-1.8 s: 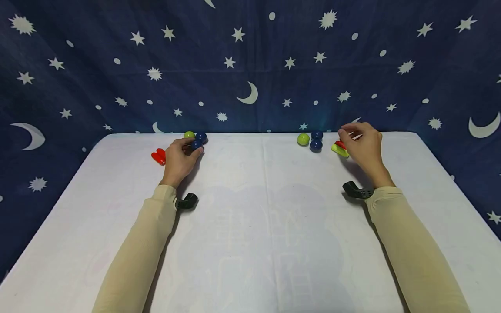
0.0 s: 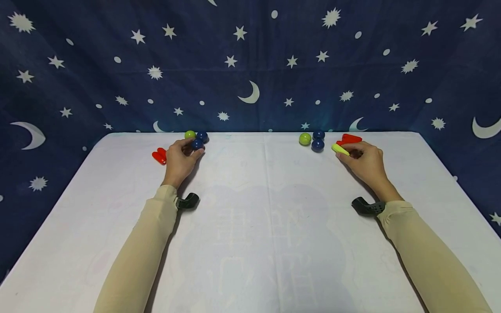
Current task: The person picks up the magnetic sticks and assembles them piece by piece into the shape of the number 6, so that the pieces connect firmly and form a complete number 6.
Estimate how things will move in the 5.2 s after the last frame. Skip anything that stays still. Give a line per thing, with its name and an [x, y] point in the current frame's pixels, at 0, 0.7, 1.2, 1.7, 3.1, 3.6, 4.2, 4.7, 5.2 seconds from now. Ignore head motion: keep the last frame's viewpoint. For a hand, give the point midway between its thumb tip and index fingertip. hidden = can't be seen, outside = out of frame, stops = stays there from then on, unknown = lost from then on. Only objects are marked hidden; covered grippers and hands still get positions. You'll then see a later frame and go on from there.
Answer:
dark blue magnetic ball: [198, 144] [198, 144] [199, 144] [199, 146] [245, 136] stops
yellow-green magnetic stick: [341, 150] [340, 150] [341, 149] [341, 149] [341, 150] [341, 150] [342, 147] [339, 140] [306, 131]
left hand: [198, 144] [197, 143] [200, 144] [200, 145] [246, 136] stops
right hand: [344, 150] [344, 150] [345, 150] [345, 150] [345, 150] [345, 150] [346, 146] [342, 139] [308, 130]

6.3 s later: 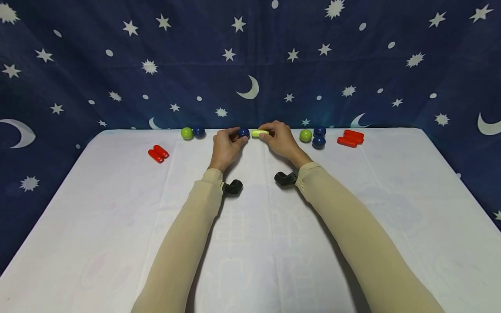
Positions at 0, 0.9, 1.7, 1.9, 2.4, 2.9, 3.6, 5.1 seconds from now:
dark blue magnetic ball: [319, 142] [319, 142] [319, 142] [319, 142] [319, 141] [319, 141] [321, 138] [295, 127]
right hand: [260, 132] [260, 131] [300, 123] [312, 127] [318, 139] [319, 140] [321, 138] [294, 126]

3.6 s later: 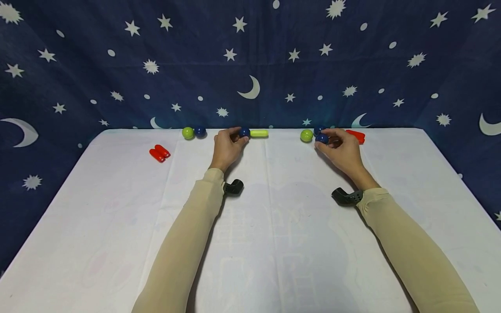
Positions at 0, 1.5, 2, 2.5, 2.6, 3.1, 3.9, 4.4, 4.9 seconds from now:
dark blue magnetic ball: [322, 138] [296, 127] [283, 128] [276, 130] stops
right hand: [322, 138] [295, 126] [281, 126] [275, 127] stops

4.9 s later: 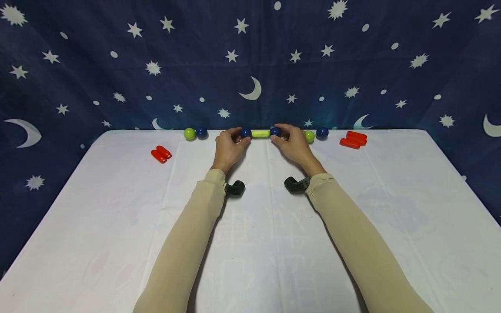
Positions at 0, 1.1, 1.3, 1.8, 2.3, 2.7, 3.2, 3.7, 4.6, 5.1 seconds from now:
red magnetic stick: [164, 152] [164, 152] [164, 152] [164, 152] [164, 152] [164, 152] [163, 151] [162, 150] [154, 146] [147, 144]
left hand: [247, 132] [242, 128] [238, 125] [214, 126] [173, 130] [165, 141] [166, 149] [164, 149] [155, 140] [147, 138]

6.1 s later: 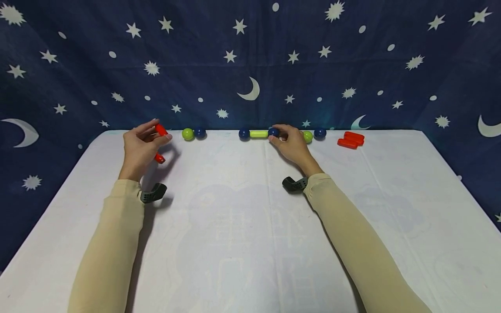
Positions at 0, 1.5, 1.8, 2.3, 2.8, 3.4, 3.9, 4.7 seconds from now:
red magnetic stick: [162, 131] [239, 142] [243, 146] stops
left hand: [164, 126] [243, 142] [248, 145] [249, 144] [249, 143] [249, 141] [248, 141] [230, 131]

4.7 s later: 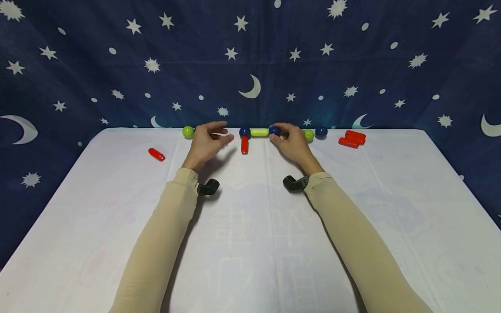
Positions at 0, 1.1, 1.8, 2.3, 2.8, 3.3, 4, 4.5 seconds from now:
lime green magnetic ball: [188, 132] [188, 131] [187, 131] [188, 122] [222, 134] [238, 154] stops
left hand: [230, 130] [186, 129] [185, 129] [188, 120] [223, 135] [239, 154] stops

